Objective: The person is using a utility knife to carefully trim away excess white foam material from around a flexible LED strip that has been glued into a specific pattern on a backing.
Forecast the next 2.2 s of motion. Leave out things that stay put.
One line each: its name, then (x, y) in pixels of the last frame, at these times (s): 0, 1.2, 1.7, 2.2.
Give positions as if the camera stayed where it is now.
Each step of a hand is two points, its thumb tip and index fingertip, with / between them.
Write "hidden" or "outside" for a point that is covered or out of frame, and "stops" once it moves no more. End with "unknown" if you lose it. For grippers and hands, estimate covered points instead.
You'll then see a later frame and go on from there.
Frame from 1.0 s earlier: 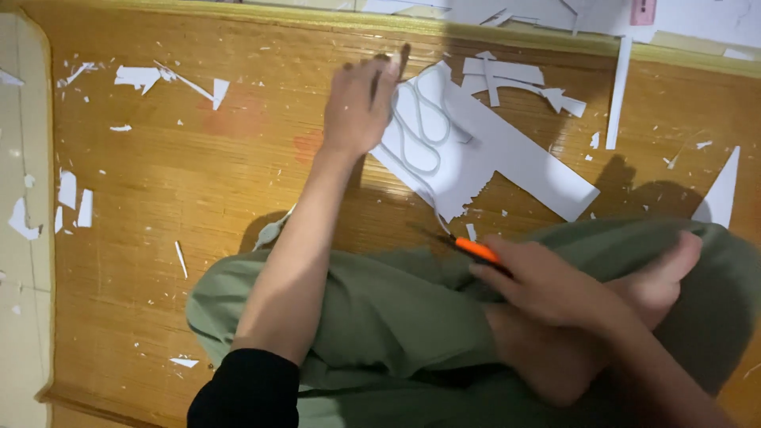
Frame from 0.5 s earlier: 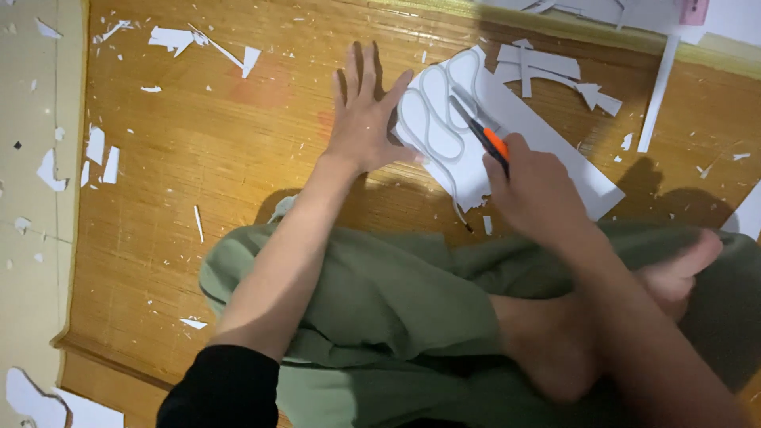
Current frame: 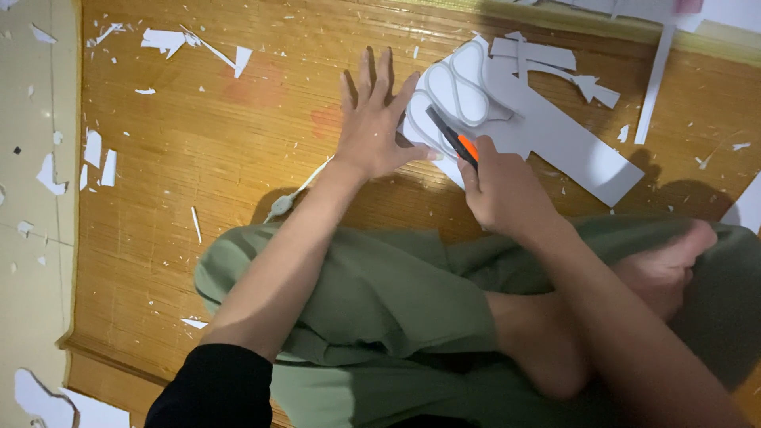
orange and black utility knife: (463, 144) (446, 136) stops
left hand: (432, 159)/(417, 74) (424, 168)/(424, 80) (430, 76)/(405, 17) (423, 87)/(403, 23)
right hand: (462, 166)/(479, 162) (451, 164)/(463, 155) stops

